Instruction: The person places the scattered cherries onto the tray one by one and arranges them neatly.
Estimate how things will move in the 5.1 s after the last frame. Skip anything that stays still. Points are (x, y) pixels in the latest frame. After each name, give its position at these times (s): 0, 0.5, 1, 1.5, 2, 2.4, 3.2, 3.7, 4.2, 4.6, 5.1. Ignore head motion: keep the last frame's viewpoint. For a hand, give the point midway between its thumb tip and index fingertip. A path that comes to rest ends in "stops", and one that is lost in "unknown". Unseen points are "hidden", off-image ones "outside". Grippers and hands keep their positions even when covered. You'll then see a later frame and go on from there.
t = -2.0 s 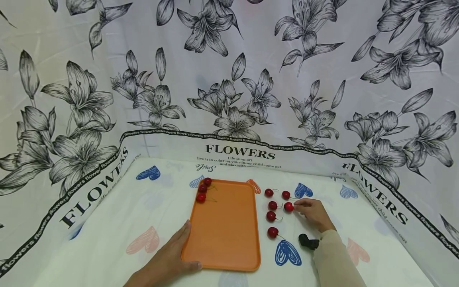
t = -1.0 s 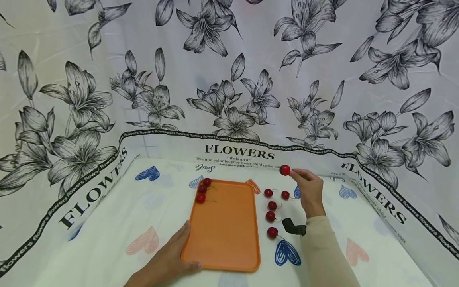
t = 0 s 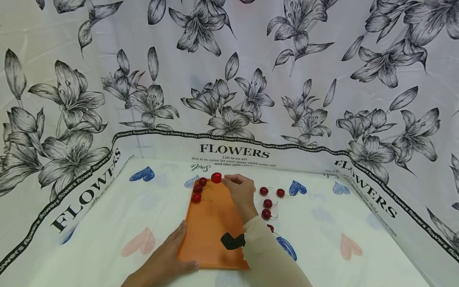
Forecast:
bright red cherry: (217, 178) (199, 197) (196, 203) stops
right hand: (218, 178) (201, 198) (196, 204) (194, 206) (208, 182) (225, 169) (282, 167) (292, 176) (286, 191) (283, 197) (286, 197)

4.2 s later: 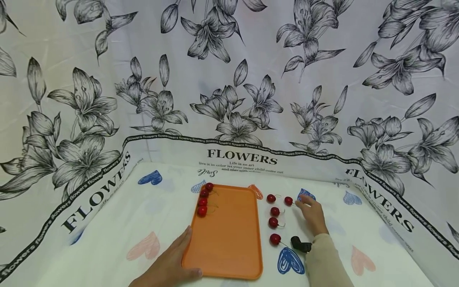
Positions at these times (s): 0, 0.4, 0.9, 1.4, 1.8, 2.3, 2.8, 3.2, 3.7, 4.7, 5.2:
dark red cherry: (288, 201) (288, 201) (290, 200) (295, 189) (298, 179) (282, 176) (249, 176) (222, 184) (211, 194) (201, 219) (200, 220)
right hand: (294, 199) (291, 205) (294, 206) (300, 196) (303, 187) (288, 183) (254, 183) (228, 190) (214, 199) (203, 221) (201, 222)

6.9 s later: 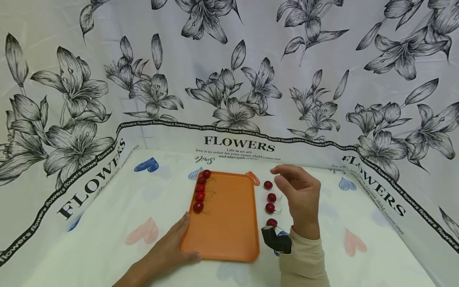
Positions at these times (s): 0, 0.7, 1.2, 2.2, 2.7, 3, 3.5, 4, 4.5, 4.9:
dark red cherry: (270, 208) (270, 208) (270, 208) (274, 204) (291, 187) (299, 180) (294, 176) (267, 176) (229, 180) (205, 194)
right hand: (272, 174) (293, 187) (279, 199) (277, 208) (293, 192) (302, 186) (297, 182) (270, 181) (232, 185) (208, 196)

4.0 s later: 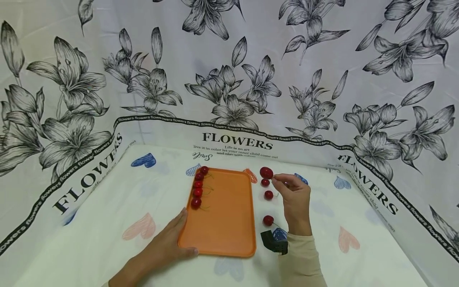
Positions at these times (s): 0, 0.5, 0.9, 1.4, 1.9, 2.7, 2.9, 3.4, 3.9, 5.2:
dark red cherry: (266, 173) (228, 177) (204, 190) (195, 204) (193, 211) (192, 212) stops
right hand: (269, 179) (231, 182) (206, 192) (195, 206) (193, 212) (191, 214) (193, 212) (220, 189) (285, 178) (275, 220)

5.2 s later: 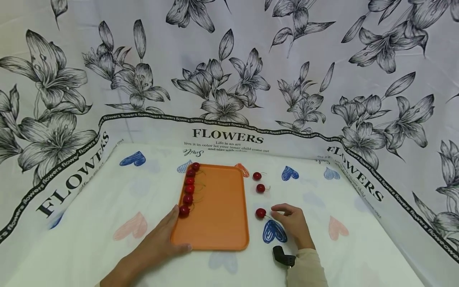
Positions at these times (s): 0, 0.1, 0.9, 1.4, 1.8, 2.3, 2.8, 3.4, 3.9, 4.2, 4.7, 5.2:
dark red cherry: (260, 214) (260, 214) (263, 211) (281, 189) (281, 180) (266, 172) (233, 177) (200, 191) (188, 206) (184, 214) (182, 219) (182, 220)
right hand: (267, 212) (265, 214) (266, 215) (286, 196) (289, 187) (275, 180) (241, 183) (208, 195) (193, 207) (188, 216) (184, 220) (183, 221)

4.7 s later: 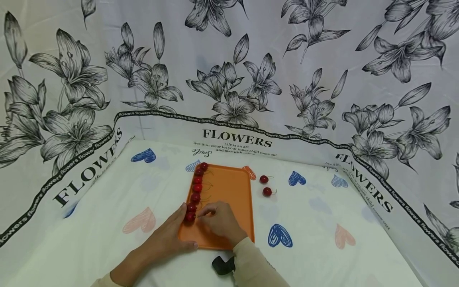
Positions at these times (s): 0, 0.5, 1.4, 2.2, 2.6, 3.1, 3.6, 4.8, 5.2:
dark red cherry: (267, 191) (267, 191) (267, 191) (267, 191) (267, 191) (267, 191) (267, 191) (268, 191) (276, 182)
right hand: (192, 218) (190, 219) (193, 211) (242, 167) (272, 156) (277, 169) (272, 185) (269, 194) (276, 185)

